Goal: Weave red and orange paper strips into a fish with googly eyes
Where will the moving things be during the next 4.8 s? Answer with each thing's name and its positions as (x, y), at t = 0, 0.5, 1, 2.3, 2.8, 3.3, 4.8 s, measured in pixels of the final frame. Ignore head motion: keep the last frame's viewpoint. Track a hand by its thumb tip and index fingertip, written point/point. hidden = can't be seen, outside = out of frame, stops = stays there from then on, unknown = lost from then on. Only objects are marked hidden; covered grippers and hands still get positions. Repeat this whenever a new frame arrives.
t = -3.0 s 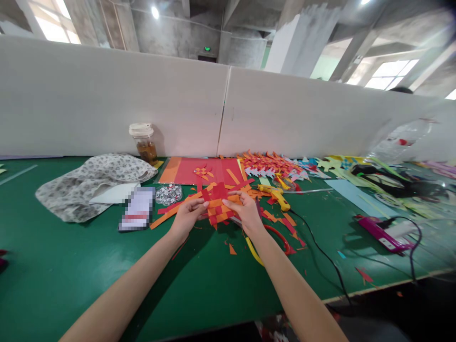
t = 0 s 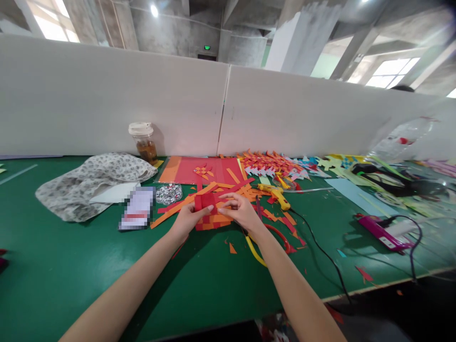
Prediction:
red and orange woven paper piece: (212, 213) (213, 212) (212, 200) (214, 224) (209, 225) (207, 224) (210, 220)
left hand: (214, 207)/(213, 204) (211, 205)/(210, 203) (204, 197)/(200, 195) (219, 223)/(218, 214) (215, 211)/(216, 209) (214, 206)/(215, 206) (214, 207)/(209, 201)
right hand: (218, 210)/(221, 199) (222, 205)/(225, 196) (226, 194)/(230, 191) (221, 203)/(221, 207) (220, 201)/(221, 204) (221, 200)/(219, 211) (215, 210)/(218, 207)

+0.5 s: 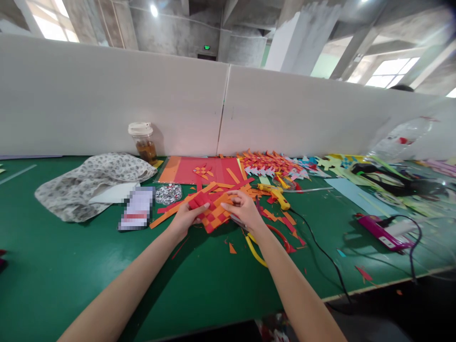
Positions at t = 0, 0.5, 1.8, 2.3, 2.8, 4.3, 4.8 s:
red and orange woven paper piece: (213, 212) (211, 200) (214, 224) (208, 225) (207, 224) (210, 220) (213, 222)
left hand: (211, 204)/(210, 203) (204, 197)/(199, 195) (219, 223)/(218, 214) (215, 211)/(216, 209) (213, 206)/(215, 205) (213, 207)/(208, 201) (213, 212)/(205, 206)
right hand: (221, 205)/(225, 196) (226, 194)/(230, 191) (220, 203)/(221, 207) (220, 201)/(220, 204) (220, 199)/(219, 211) (215, 210)/(218, 207) (215, 212)/(212, 211)

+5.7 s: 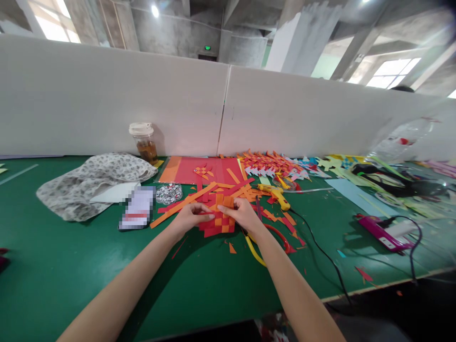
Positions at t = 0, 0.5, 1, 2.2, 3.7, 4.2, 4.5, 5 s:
red and orange woven paper piece: (219, 216) (224, 206) (215, 205) (215, 207) (221, 209) (222, 212) (221, 214) (221, 217)
left hand: (217, 215)/(211, 215) (221, 219)/(214, 204) (208, 201)/(202, 198) (208, 200)/(208, 200) (212, 205)/(212, 205) (214, 209)/(213, 205) (216, 212)/(212, 209) (219, 221)/(214, 211)
right hand: (219, 208)/(217, 205) (227, 197)/(227, 197) (219, 209)/(223, 204) (220, 210)/(221, 206) (218, 206)/(217, 202) (218, 206)/(218, 207) (219, 205)/(218, 206) (216, 208)/(218, 209)

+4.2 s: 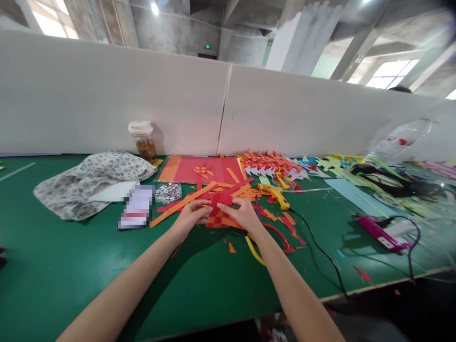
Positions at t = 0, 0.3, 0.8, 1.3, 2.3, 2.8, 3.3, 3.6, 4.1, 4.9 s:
red and orange woven paper piece: (222, 212) (221, 214) (221, 216) (220, 216) (221, 220) (217, 220) (214, 214) (215, 216) stops
left hand: (214, 208)/(213, 204) (216, 212)/(211, 208) (219, 221)/(214, 211) (219, 217)/(214, 210) (219, 218)/(216, 209) (219, 217)/(218, 206) (215, 208)/(213, 204) stops
right hand: (218, 205)/(218, 206) (219, 205)/(218, 205) (216, 208)/(218, 208) (218, 207)/(222, 208) (217, 208)/(221, 208) (215, 209)/(218, 210) (218, 208)/(217, 207) (218, 209)/(218, 207) (216, 212)/(218, 203) (214, 214)/(216, 214)

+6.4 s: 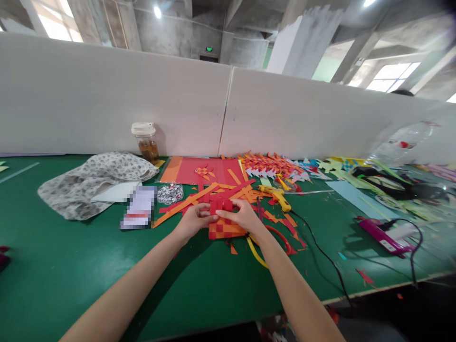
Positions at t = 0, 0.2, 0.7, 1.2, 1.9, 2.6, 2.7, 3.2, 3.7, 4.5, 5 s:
red and orange woven paper piece: (225, 219) (222, 216) (222, 217) (222, 217) (218, 217) (223, 208) (223, 206) (225, 219) (223, 221) stops
left hand: (222, 217)/(218, 210) (218, 213)/(210, 205) (222, 217)/(219, 208) (223, 219)/(220, 210) (218, 212)/(216, 211) (204, 192)/(211, 201) (211, 199)/(210, 199) (219, 211)/(215, 211) (218, 209)/(214, 210) (217, 209)/(215, 208) (219, 211)/(216, 212)
right hand: (218, 212)/(221, 212) (220, 211)/(221, 205) (221, 209)/(223, 204) (221, 209)/(223, 208) (221, 210)/(220, 201) (225, 204)/(227, 199) (226, 203)/(228, 198) (221, 211)/(219, 208) (219, 214)/(218, 210) (217, 216)/(217, 209) (220, 207)/(223, 209)

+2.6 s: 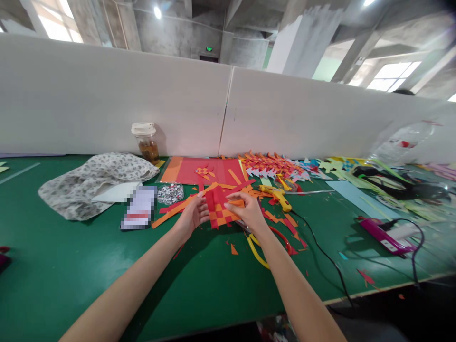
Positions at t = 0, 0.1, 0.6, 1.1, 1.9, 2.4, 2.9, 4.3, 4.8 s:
red and orange woven paper piece: (223, 208) (223, 206) (225, 219) (223, 221) (225, 222) (226, 223) (228, 221) (227, 218) (223, 217)
left hand: (204, 192)/(212, 201) (211, 199)/(211, 199) (219, 211)/(215, 211) (218, 209)/(214, 210) (218, 209)/(215, 208) (219, 211)/(216, 212) (222, 222)/(217, 215) (222, 226)/(216, 218) (223, 217)/(222, 214)
right hand: (225, 204)/(227, 199) (227, 203)/(228, 198) (222, 211)/(220, 208) (219, 214)/(218, 211) (218, 216)/(218, 209) (220, 207)/(223, 209) (222, 205)/(225, 208) (221, 208)/(225, 202) (220, 208)/(223, 200)

